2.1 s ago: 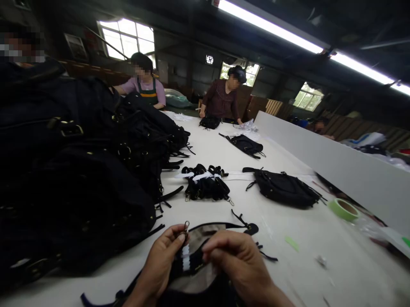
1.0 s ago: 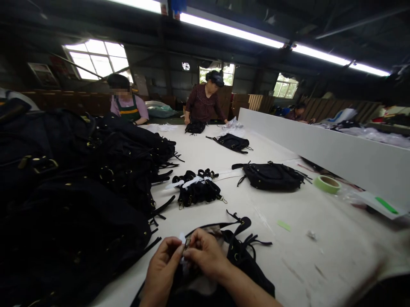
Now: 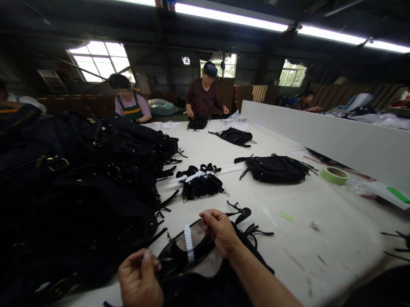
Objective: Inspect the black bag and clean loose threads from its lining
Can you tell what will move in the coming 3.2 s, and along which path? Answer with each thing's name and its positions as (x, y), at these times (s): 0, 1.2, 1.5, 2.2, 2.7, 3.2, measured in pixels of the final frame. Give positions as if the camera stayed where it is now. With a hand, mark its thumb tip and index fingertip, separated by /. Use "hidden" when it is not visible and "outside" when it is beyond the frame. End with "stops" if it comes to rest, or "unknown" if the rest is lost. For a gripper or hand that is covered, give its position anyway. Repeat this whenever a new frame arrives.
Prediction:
black bag with beige lining: (202, 273) (207, 298) outside outside outside outside
black strap with white band and clasp: (190, 251) (193, 292) (208, 286) (217, 261) (216, 257) (216, 256)
left hand: (152, 252)/(142, 256) outside unknown
right hand: (205, 214)/(200, 217) (177, 287)/(182, 286) (191, 293)/(188, 296) (179, 294)/(181, 295) (180, 297)/(179, 298) (179, 299)/(176, 302)

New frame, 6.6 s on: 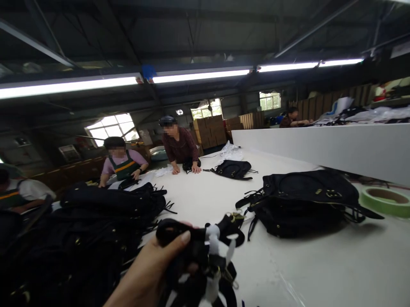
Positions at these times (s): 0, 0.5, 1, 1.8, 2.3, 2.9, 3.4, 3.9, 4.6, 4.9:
bundle of black straps with white bands: (199, 256) (189, 270) stops
left hand: (197, 227)/(189, 224) (168, 247)/(167, 251) unknown

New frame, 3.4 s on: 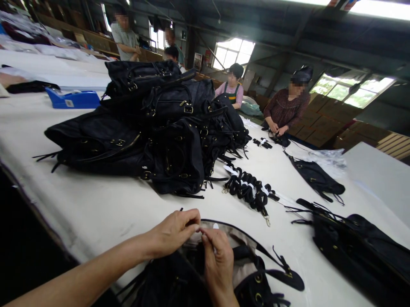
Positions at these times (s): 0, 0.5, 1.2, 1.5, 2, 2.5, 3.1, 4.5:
black bag with beige lining: (208, 273) (213, 271) (212, 272) (211, 272) (210, 273) (212, 274) (217, 273) (206, 285)
black strap with white band and clasp: (238, 253) (239, 252) (237, 255) (237, 255) (237, 255) (238, 254) (240, 252) (209, 257)
left hand: (195, 228)/(196, 231) (198, 241)/(204, 245) (197, 242)/(204, 242) (199, 242)/(202, 239) (197, 245)/(198, 244) (199, 245)/(188, 242) (203, 237)/(186, 236) (196, 230)/(186, 231)
right hand: (205, 237)/(200, 233) (208, 240)/(206, 234) (208, 240)/(207, 237) (206, 243)/(204, 245) (204, 244)/(201, 250) (203, 244)/(202, 251) (210, 239)/(206, 242) (215, 268)/(219, 256)

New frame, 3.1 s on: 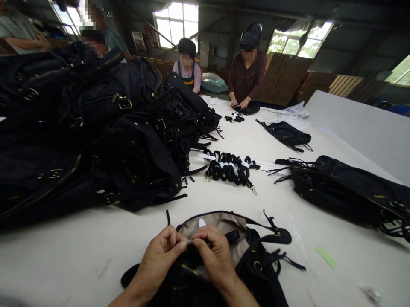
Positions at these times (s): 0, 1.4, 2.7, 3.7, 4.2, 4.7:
black bag with beige lining: (211, 269) (206, 281) outside (180, 234) (174, 238) (144, 246)
black strap with white band and clasp: (229, 237) (203, 253) hidden hidden hidden hidden
left hand: (187, 241)/(171, 247) (180, 236)/(174, 239) (153, 264)/(178, 233) (130, 176)/(117, 188) (126, 223)/(118, 244) (85, 231)/(108, 214)
right hand: (196, 239)/(192, 244) (212, 261)/(213, 247) (202, 273)/(197, 260) (245, 253)/(257, 245) unknown

